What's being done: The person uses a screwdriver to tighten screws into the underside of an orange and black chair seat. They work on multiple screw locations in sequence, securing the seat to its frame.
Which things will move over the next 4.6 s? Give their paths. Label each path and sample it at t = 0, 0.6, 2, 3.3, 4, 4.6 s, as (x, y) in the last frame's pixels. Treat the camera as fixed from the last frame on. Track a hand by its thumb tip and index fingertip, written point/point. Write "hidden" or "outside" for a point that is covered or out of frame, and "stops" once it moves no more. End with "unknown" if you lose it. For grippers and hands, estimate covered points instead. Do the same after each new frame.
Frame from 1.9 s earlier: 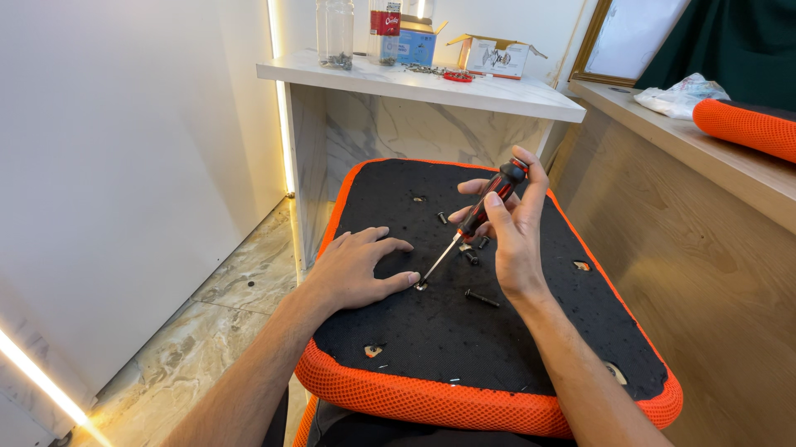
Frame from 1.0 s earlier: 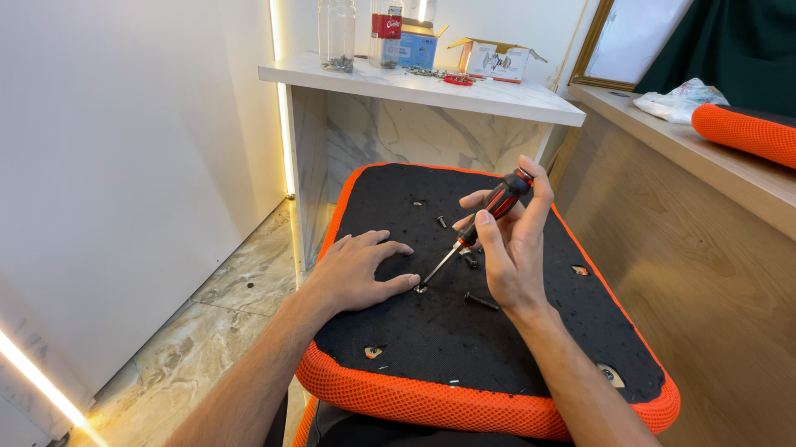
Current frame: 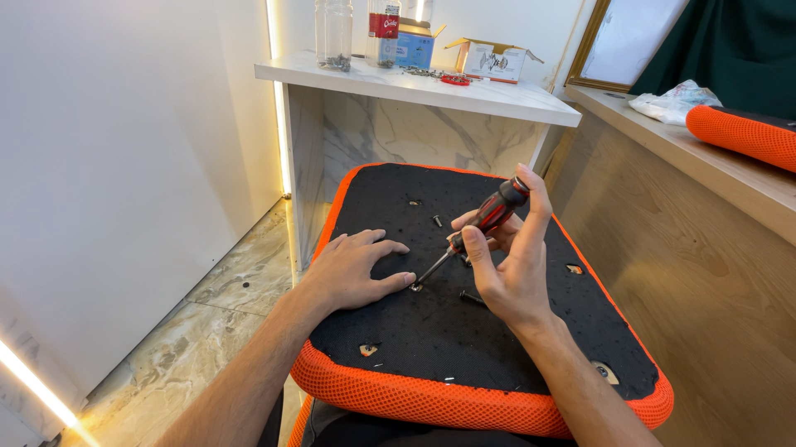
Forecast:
red and black screwdriver: (480, 223) (461, 202) (459, 202) (476, 215) (466, 205) (471, 205)
left hand: (411, 282)/(401, 253) (412, 282)/(401, 253) (412, 282)/(402, 254) (413, 283)/(403, 253) (413, 280)/(405, 249) (425, 293)/(421, 278)
right hand: (467, 226)/(519, 167) (437, 200)/(426, 194) (474, 199)/(440, 191) (465, 205)/(453, 199) (451, 207)/(450, 199) (453, 207)/(452, 205)

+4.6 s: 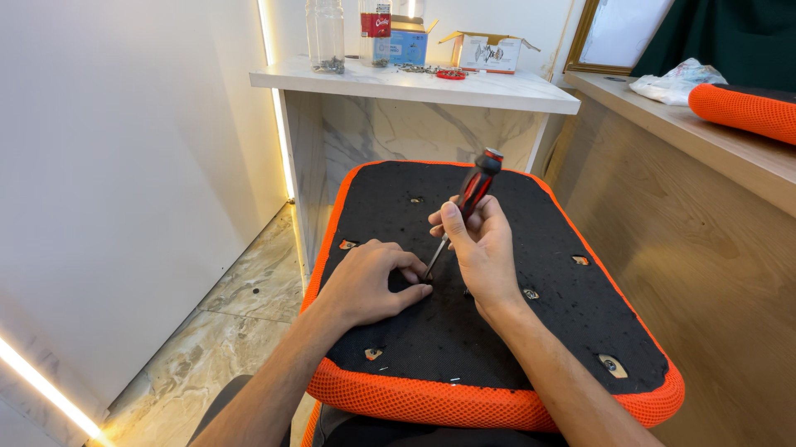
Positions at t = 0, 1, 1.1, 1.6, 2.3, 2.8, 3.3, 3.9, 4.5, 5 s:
left hand: (427, 293)/(422, 278) (431, 287)/(425, 278) (430, 289)/(424, 278) (415, 291)/(424, 273) (403, 296)/(419, 272) (419, 289)/(419, 274) (416, 290)/(422, 275) (406, 284)/(423, 260) (411, 287)/(423, 270) (411, 291)/(423, 272)
right hand: (448, 205)/(449, 202) (460, 206)/(451, 198) (469, 199)/(460, 193) (451, 209)/(447, 192) (445, 214)/(446, 194) (476, 203)/(444, 187) (488, 200)/(454, 190) (484, 202)/(454, 192) (456, 206)/(434, 199) (474, 201)/(443, 193)

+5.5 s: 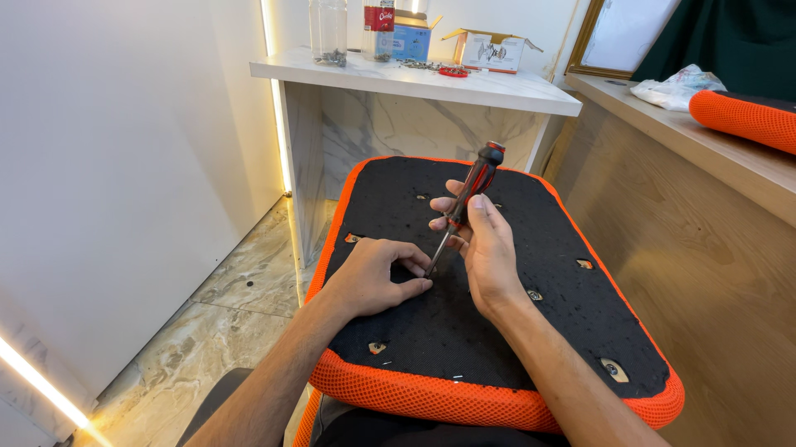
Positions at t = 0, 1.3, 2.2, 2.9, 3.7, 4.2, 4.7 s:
red and black screwdriver: (466, 199) (480, 206) (482, 206) (466, 199) (482, 212) stops
left hand: (428, 287)/(427, 269) (426, 287)/(427, 272) (426, 285)/(427, 273) (419, 274)/(421, 252) stops

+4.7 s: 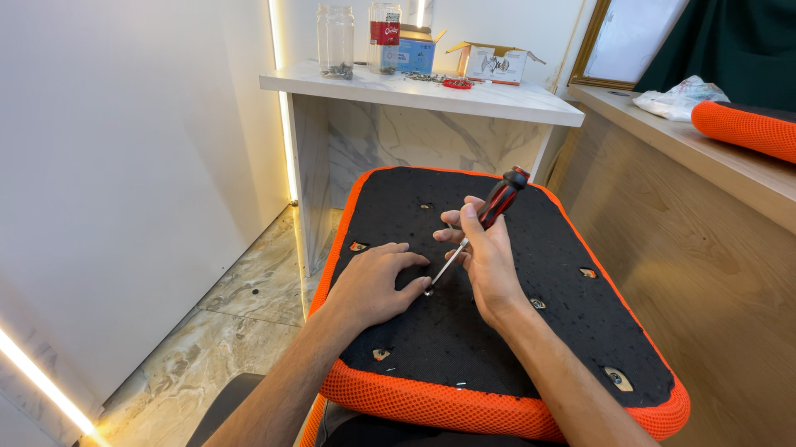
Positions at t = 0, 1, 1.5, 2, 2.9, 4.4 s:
red and black screwdriver: (484, 220) (480, 215) (478, 213) (488, 223) (486, 217) (601, 209)
left hand: (425, 284)/(421, 262) (427, 284)/(423, 262) (426, 283)/(424, 263) (425, 282)/(422, 262) (420, 287)/(426, 270) (533, 234)/(516, 219)
right hand: (475, 209)/(467, 202) (493, 207)/(459, 201) (492, 208)/(456, 202) (503, 206)/(479, 202) (477, 207)/(471, 212) (604, 184)/(585, 197)

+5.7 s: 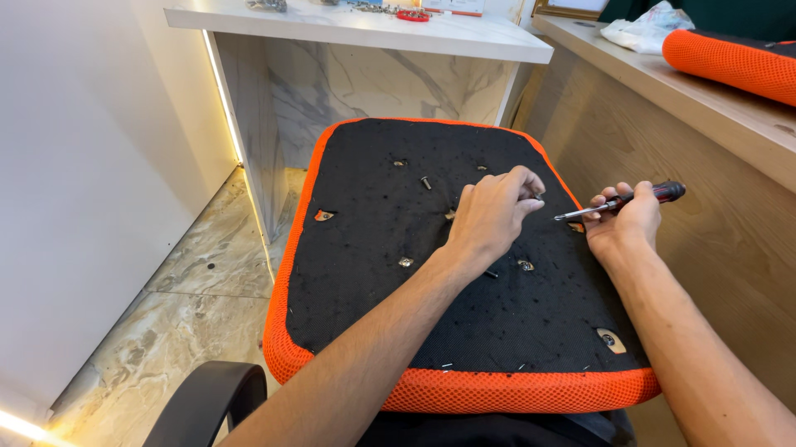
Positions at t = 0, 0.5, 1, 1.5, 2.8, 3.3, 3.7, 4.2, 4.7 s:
red and black screwdriver: (624, 201) (694, 225) (685, 222) (663, 221) (661, 190) (648, 187) (626, 163) (595, 158) (603, 161)
short black screw: (537, 196) (592, 227) (575, 222) (567, 221) (560, 222) (558, 226) (557, 224) (558, 226) (560, 231)
left hand: (541, 198)/(538, 188) (588, 213)/(598, 216) (569, 219)/(574, 213) (562, 229)/(565, 223) (555, 235)/(561, 217) (555, 235)/(562, 218) (554, 236)/(562, 218) (556, 237)/(560, 217) (563, 247)/(561, 217)
right hand: (652, 187)/(625, 190) (730, 211)/(693, 210) (704, 207)/(698, 213) (675, 208)/(674, 214) (642, 187)/(673, 172) (634, 183)/(656, 166) (607, 171)/(668, 123) (594, 157)/(611, 95) (586, 156)/(627, 97)

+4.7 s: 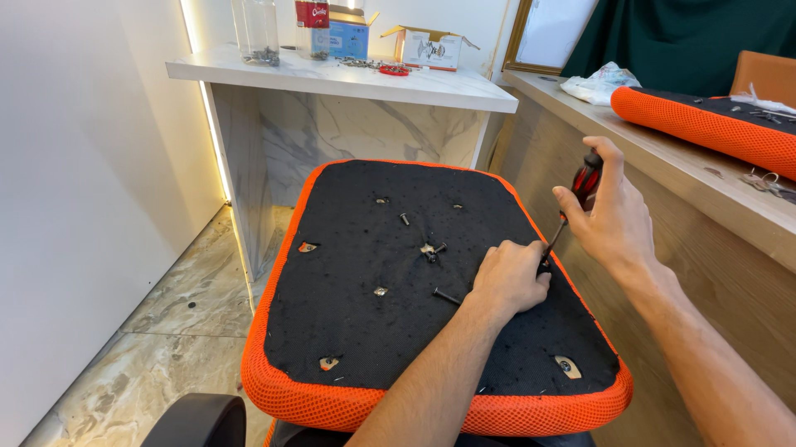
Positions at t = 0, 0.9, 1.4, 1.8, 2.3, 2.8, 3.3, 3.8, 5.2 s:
red and black screwdriver: (577, 200) (599, 202) (587, 196) (593, 199) (591, 201) (593, 196) (595, 200) (597, 196) (583, 196)
left hand: (546, 279)/(543, 251) (551, 282)/(533, 272) (549, 283)/(533, 269) (548, 282)/(531, 270) (544, 274)/(512, 246) (542, 273)/(512, 255) stops
right hand: (562, 195)/(594, 143) (579, 202)/(622, 148) (575, 197)/(609, 140) (586, 195)/(621, 145) (575, 201)/(624, 149) (581, 201)/(622, 143) (581, 201)/(629, 149) (588, 199)/(633, 150) (572, 197)/(608, 143)

